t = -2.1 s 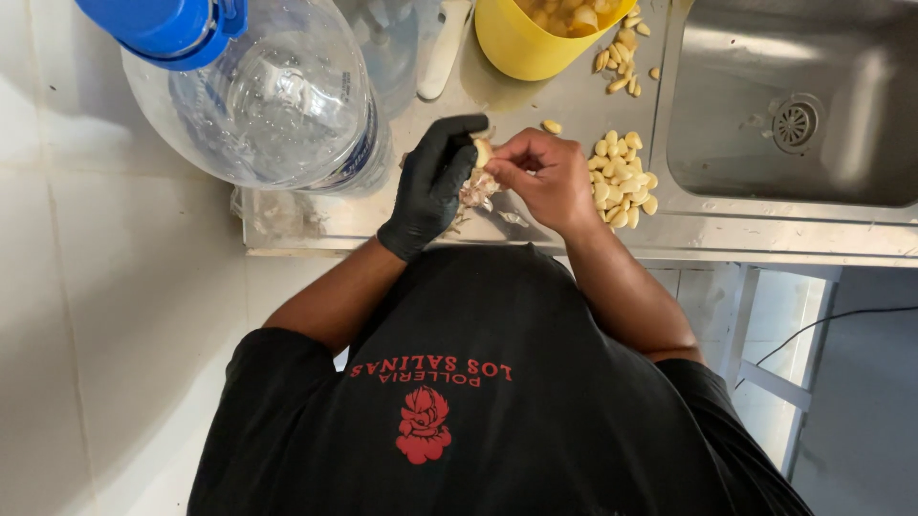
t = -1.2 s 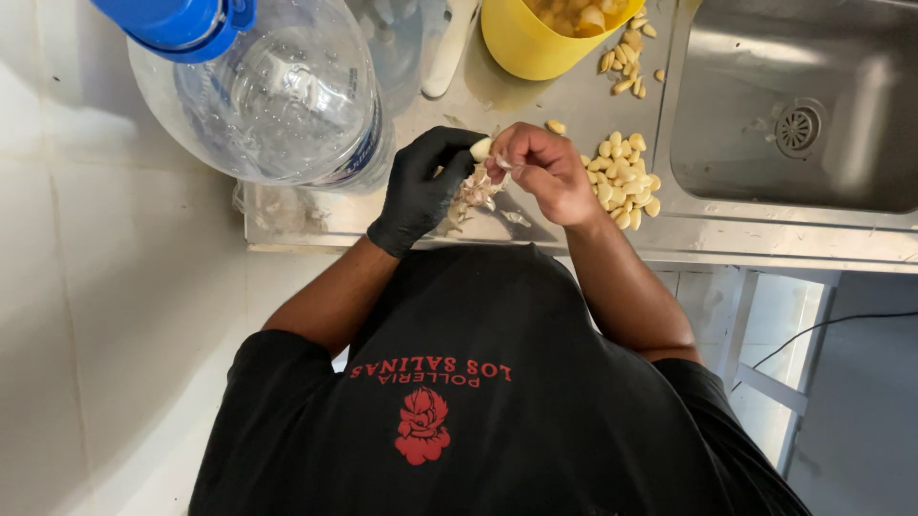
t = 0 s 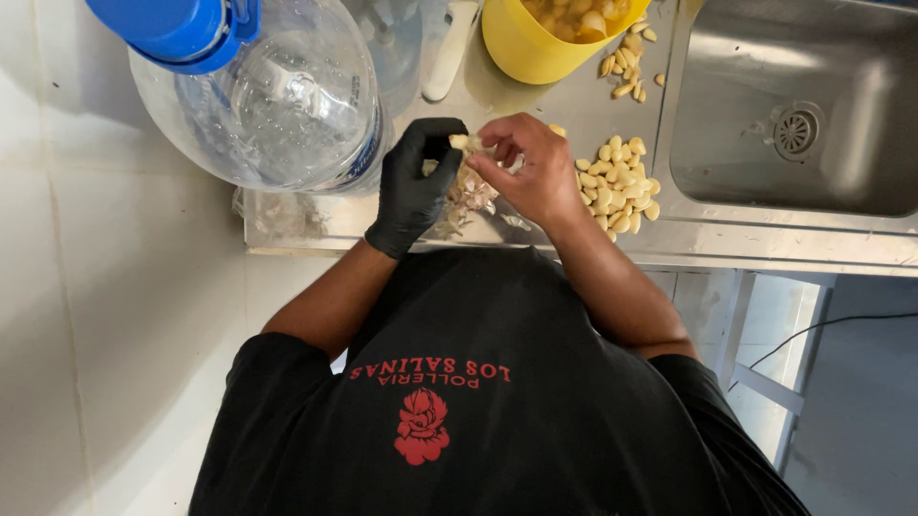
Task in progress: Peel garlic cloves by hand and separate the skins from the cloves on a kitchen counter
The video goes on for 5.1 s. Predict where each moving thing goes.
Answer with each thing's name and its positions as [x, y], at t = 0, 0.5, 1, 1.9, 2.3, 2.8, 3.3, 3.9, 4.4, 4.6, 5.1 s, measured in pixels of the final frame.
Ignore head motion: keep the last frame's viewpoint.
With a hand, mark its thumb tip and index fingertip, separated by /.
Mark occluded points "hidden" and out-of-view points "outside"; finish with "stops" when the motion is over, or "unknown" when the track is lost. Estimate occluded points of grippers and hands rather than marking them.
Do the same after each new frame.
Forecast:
pale garlic clove: [462, 142] [446, 136] [509, 161] [620, 172] [598, 130] stops
plump garlic clove: hidden hidden hidden [547, 151] [541, 159] [499, 176] [483, 160] [489, 168] [490, 169] stops
left hand: [459, 143]/[456, 128] [442, 135]/[441, 121] [506, 160]/[504, 140] [544, 149]/[555, 137] [544, 173]/[546, 145] [503, 184]/[504, 166] [480, 167]/[474, 146] [478, 166]/[482, 148] [482, 167]/[484, 147] [478, 170]/[482, 149] [497, 175]/[498, 157]
right hand: [468, 157]/[482, 139] [477, 164]/[487, 149] [499, 177]/[507, 150] [599, 175]/[616, 156] [546, 164]/[556, 157] [504, 180]/[513, 181] [499, 191]/[506, 196] [498, 163]/[504, 160] [508, 161]/[511, 164] [511, 168]/[510, 169] [520, 164]/[516, 170]

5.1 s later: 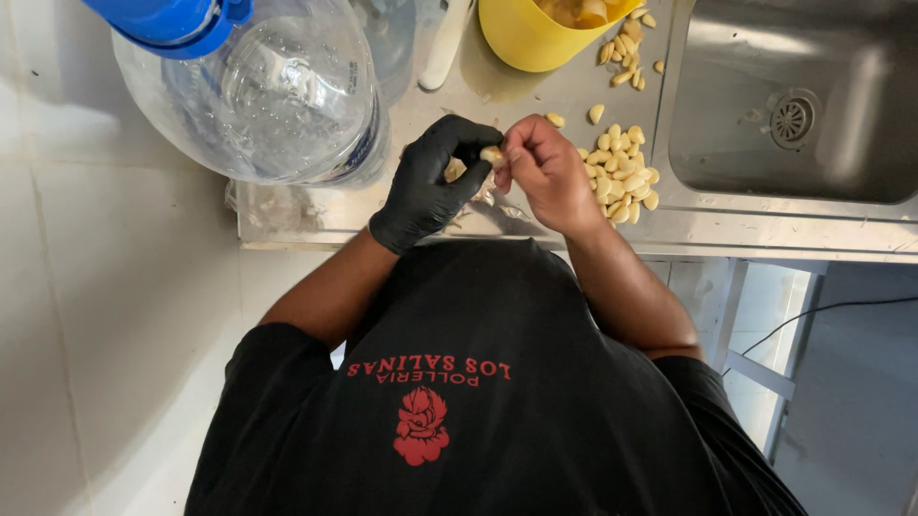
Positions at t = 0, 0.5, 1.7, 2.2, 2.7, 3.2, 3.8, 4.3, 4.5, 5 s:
plump garlic clove: [492, 155] [484, 144] [496, 147] [483, 152] [455, 132] [472, 144] [447, 113] [522, 171] [611, 159] [627, 176]
left hand: [493, 159]/[493, 140] [481, 147]/[473, 124] [499, 169]/[487, 124] [478, 151]/[486, 139] [446, 130]/[454, 114] [464, 141]/[476, 129] [435, 115]/[439, 98] [510, 170]/[516, 145] [543, 142]/[551, 114] [544, 112]/[549, 108]
right hand: [515, 148]/[512, 155] [498, 152]/[502, 145] [511, 157]/[516, 159] [521, 165]/[527, 170] [469, 159]/[483, 148] [488, 142]/[491, 145] [490, 154]/[494, 158] [512, 177]/[526, 158] [605, 165]/[618, 154] [614, 185]/[636, 164]

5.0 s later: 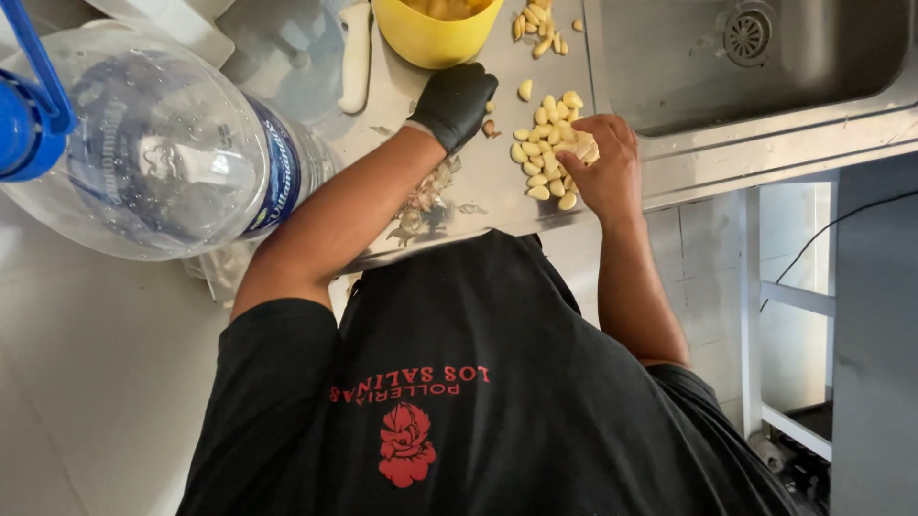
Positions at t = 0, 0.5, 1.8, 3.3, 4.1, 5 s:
slim yellowish garlic clove: [489, 106] [470, 146] [412, 145] [415, 167] [409, 159] [414, 154]
left hand: [479, 102]/[482, 98] [470, 147]/[472, 135] [411, 144]/[403, 127] [413, 172]/[413, 154] [411, 166]/[401, 143] [403, 159]/[392, 140]
right hand: [562, 157]/[576, 131] [475, 144]/[482, 138] [413, 148]/[421, 135] [418, 163]/[422, 167] [420, 163]/[426, 147] [406, 161]/[409, 143]

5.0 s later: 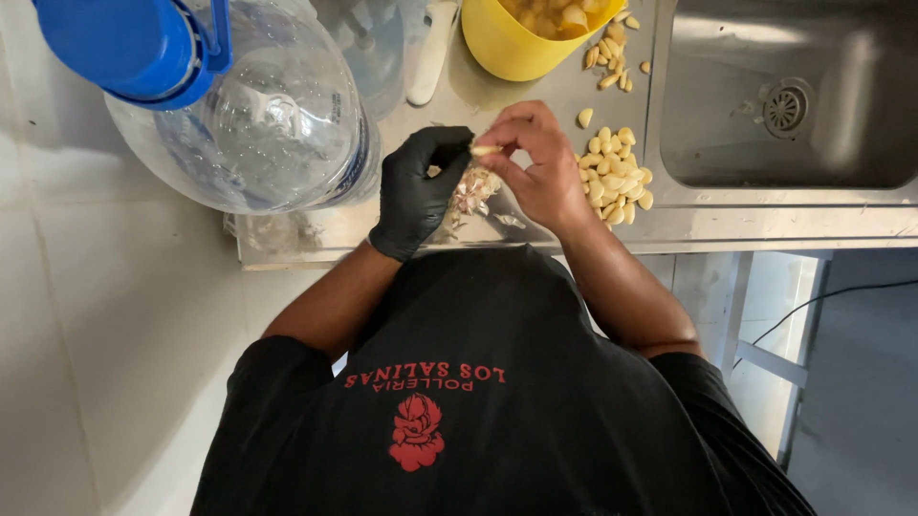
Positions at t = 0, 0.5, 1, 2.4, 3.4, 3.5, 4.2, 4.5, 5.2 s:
small pinkish garlic clove: hidden [539, 140] [539, 140] [539, 140] hidden hidden [523, 185] [501, 193] [507, 145]
left hand: [469, 153]/[464, 132] [468, 166]/[465, 133] [485, 170]/[488, 160] [518, 161]/[528, 133] [575, 138]/[575, 134] [574, 153]/[580, 144] [528, 195]/[526, 181] [508, 203]/[505, 190] [510, 149]/[519, 128]

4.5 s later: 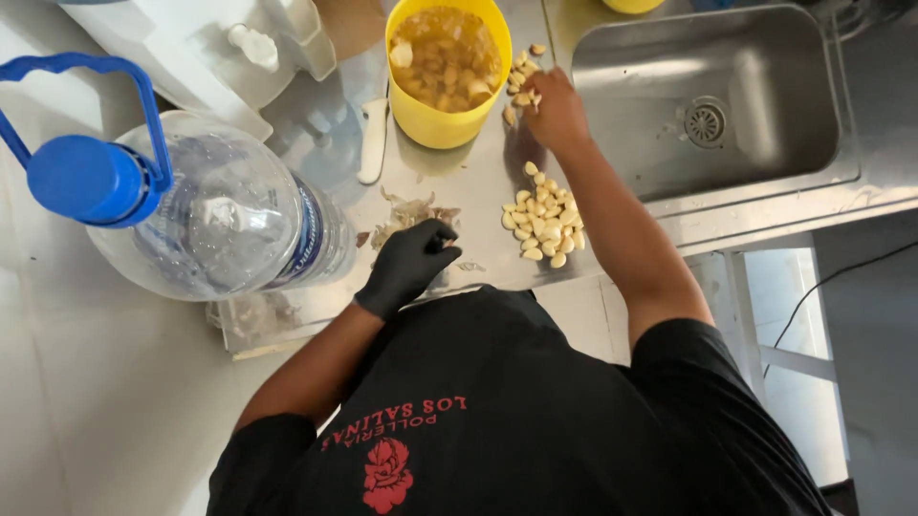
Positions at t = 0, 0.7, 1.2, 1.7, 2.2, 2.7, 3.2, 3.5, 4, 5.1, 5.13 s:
small pinkish garlic clove: [448, 242] [437, 201] [445, 219] [440, 228] [441, 236] [441, 229] [425, 223] [425, 226] [421, 218] [435, 228] [435, 228]
left hand: [458, 250]/[454, 239] [445, 205]/[447, 186] [448, 224]/[448, 207] [444, 232]/[442, 217] [448, 236]/[446, 224] [448, 230]/[442, 217] [424, 223]/[426, 211] [425, 227]/[429, 216] [419, 220]/[420, 204] [441, 228]/[437, 213] [441, 228]/[438, 213]
right hand: [523, 108]/[521, 95] [518, 138]/[522, 130] [454, 219]/[458, 216] [454, 226]/[460, 227] [451, 230]/[457, 233] [454, 227]/[460, 232] [449, 224]/[444, 223] [438, 221]/[438, 223] [443, 222]/[447, 217] [449, 236]/[448, 226] [448, 236]/[448, 226]

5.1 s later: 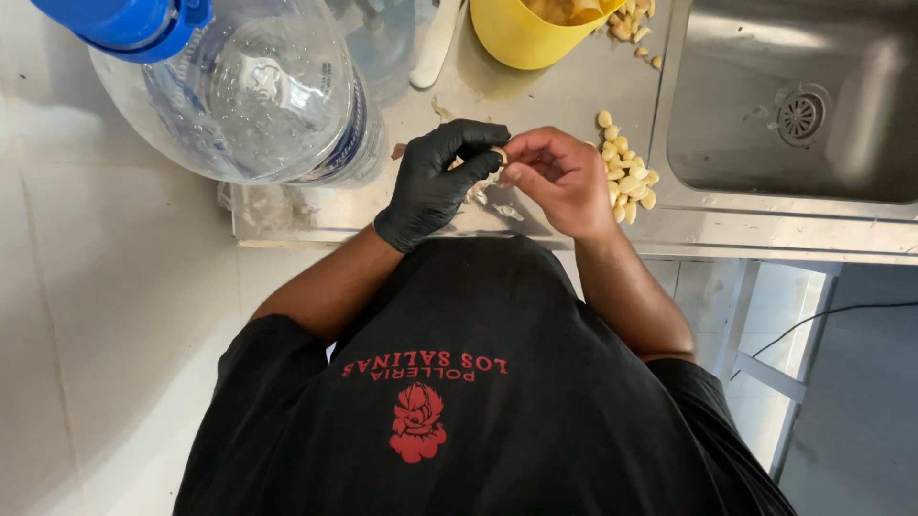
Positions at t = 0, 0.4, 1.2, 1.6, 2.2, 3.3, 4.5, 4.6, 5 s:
small pinkish garlic clove: [499, 155] [505, 153] [510, 169] [494, 148] [476, 143] [497, 155] [476, 139] [472, 140] [477, 146]
left hand: [503, 156]/[505, 137] [503, 161]/[503, 142] [508, 161]/[511, 142] [498, 153]/[494, 129] [481, 147]/[472, 123] [496, 157]/[500, 143] [478, 145]/[484, 127] [474, 143]/[480, 125] [481, 153]/[480, 135]
right hand: [507, 167]/[509, 155] [512, 163]/[517, 162] [519, 157]/[524, 162] [530, 150]/[536, 154] [484, 163]/[489, 153] [508, 162]/[513, 165] [516, 156]/[521, 148] [515, 147]/[513, 142] [486, 149]/[486, 145]

